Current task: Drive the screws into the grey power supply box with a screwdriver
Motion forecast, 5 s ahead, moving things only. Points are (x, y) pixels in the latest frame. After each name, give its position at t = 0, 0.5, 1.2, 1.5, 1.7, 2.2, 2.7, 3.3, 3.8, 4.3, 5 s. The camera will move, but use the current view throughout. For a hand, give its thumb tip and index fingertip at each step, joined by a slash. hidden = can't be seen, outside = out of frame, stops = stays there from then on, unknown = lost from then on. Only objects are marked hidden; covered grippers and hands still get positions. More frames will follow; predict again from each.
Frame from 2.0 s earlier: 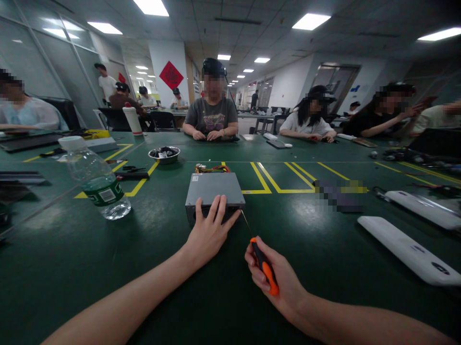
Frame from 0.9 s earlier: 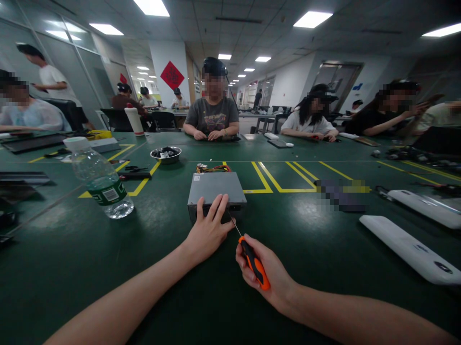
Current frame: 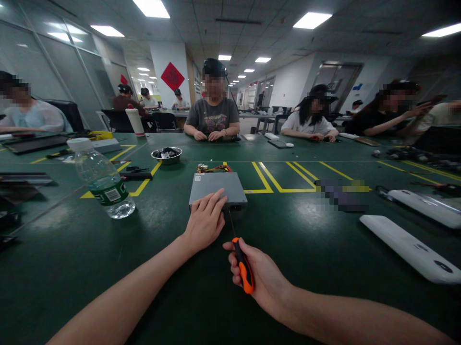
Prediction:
right hand: (240, 240)/(229, 247) (239, 239)/(231, 249) (240, 239)/(232, 251) (235, 247)/(239, 252) (239, 243)/(237, 252) (237, 243)/(238, 251) (239, 241)/(238, 249) stops

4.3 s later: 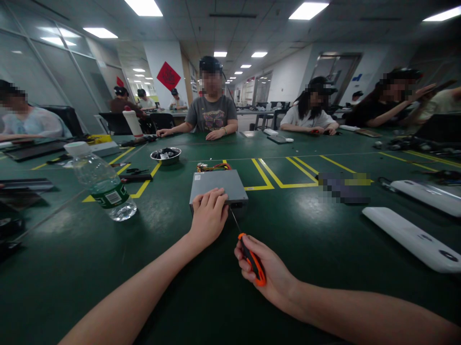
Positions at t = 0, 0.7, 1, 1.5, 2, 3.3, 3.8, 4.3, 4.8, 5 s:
orange and black screwdriver: (248, 250) (248, 250) (248, 250) (248, 251) (248, 249) (267, 248) stops
left hand: (225, 207)/(228, 198) (226, 207)/(228, 198) (225, 207)/(228, 198) (225, 207)/(229, 198) (225, 207)/(228, 198) (226, 207)/(229, 198) (225, 207)/(229, 197) (226, 219)/(238, 205) (228, 222)/(245, 208) (229, 222)/(245, 207)
right hand: (241, 237)/(239, 246) (245, 234)/(237, 246) (240, 239)/(242, 244) (240, 238)/(241, 245) (245, 234)/(239, 244) (261, 232)/(258, 242) (260, 234)/(254, 244) (260, 236)/(256, 244) (260, 236)/(261, 244) (261, 235)/(255, 243)

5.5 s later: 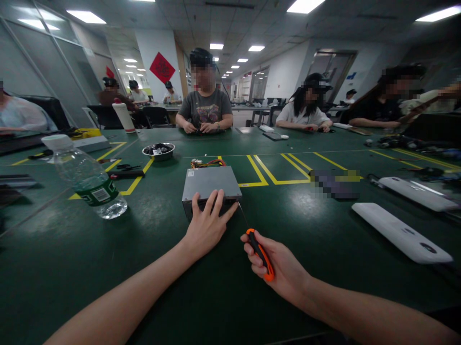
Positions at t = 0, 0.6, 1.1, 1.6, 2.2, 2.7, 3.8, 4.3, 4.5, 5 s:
left hand: (224, 220)/(238, 204) (225, 221)/(239, 203) (224, 221)/(239, 204) (224, 221)/(238, 203) (224, 221)/(238, 203) (224, 221)/(238, 203) (224, 221)/(239, 203) (224, 219)/(237, 205) (227, 209)/(230, 191) (235, 202)/(232, 195)

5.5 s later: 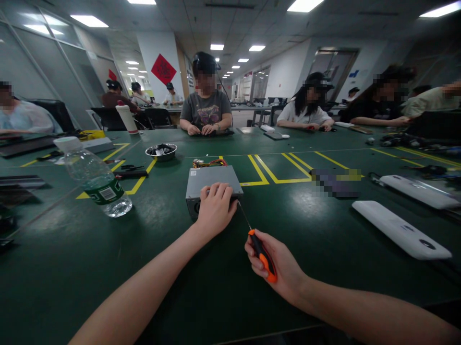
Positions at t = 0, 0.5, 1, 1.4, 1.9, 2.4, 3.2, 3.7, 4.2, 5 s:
orange and black screwdriver: (259, 246) (242, 246) (244, 243) (244, 241) (249, 241) (233, 247) (234, 241) stops
left hand: (235, 200)/(234, 193) (218, 207)/(218, 189) (217, 207)/(218, 189) (216, 206)/(217, 189) (209, 215)/(213, 194) (209, 215)/(211, 195) (214, 211)/(216, 194) stops
right hand: (254, 231)/(249, 243) (237, 230)/(234, 242) (239, 228)/(235, 239) (239, 228)/(237, 237) (249, 249)/(241, 229) (236, 274)/(222, 267) (238, 266)/(232, 267) (235, 259)/(234, 256) (234, 261)/(234, 252) (236, 254)/(229, 254)

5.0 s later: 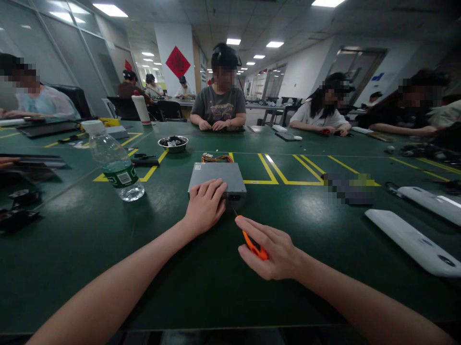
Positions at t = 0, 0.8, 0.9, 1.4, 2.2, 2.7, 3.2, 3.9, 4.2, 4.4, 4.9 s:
orange and black screwdriver: (246, 233) (245, 232) (248, 228) (249, 228) (248, 229) (267, 233) (270, 228) (262, 229) (259, 228) stops
right hand: (247, 246)/(240, 245) (246, 246)/(242, 245) (247, 244)/(243, 242) (247, 241)/(245, 241) (248, 244)/(246, 244) (266, 242)/(269, 251) (270, 235)/(273, 245) (259, 246)/(255, 243) (257, 242)/(253, 239) (257, 243)/(257, 232) (254, 248)/(256, 235)

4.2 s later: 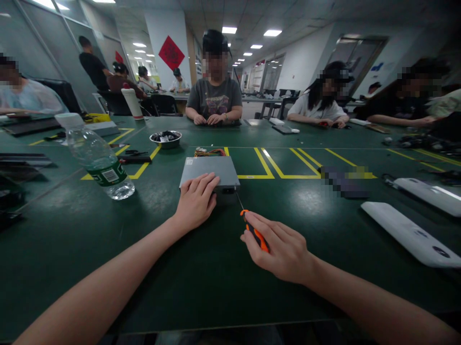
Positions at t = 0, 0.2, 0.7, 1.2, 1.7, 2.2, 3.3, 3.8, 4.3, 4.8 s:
left hand: (214, 194)/(221, 180) (213, 193)/(220, 179) (212, 193)/(219, 179) (212, 194)/(219, 178) (212, 194)/(219, 179) (212, 194)/(218, 179) (212, 198)/(224, 184) (216, 207)/(230, 194) (222, 209)/(236, 194) (223, 209)/(234, 191)
right hand: (249, 239)/(244, 237) (248, 241)/(248, 229) (245, 246)/(247, 232) (244, 249)/(242, 237) (242, 249)/(240, 238) (245, 244)/(242, 236) (252, 234)/(247, 232) (251, 235)/(244, 233) (254, 231)/(247, 228) (253, 231)/(245, 228)

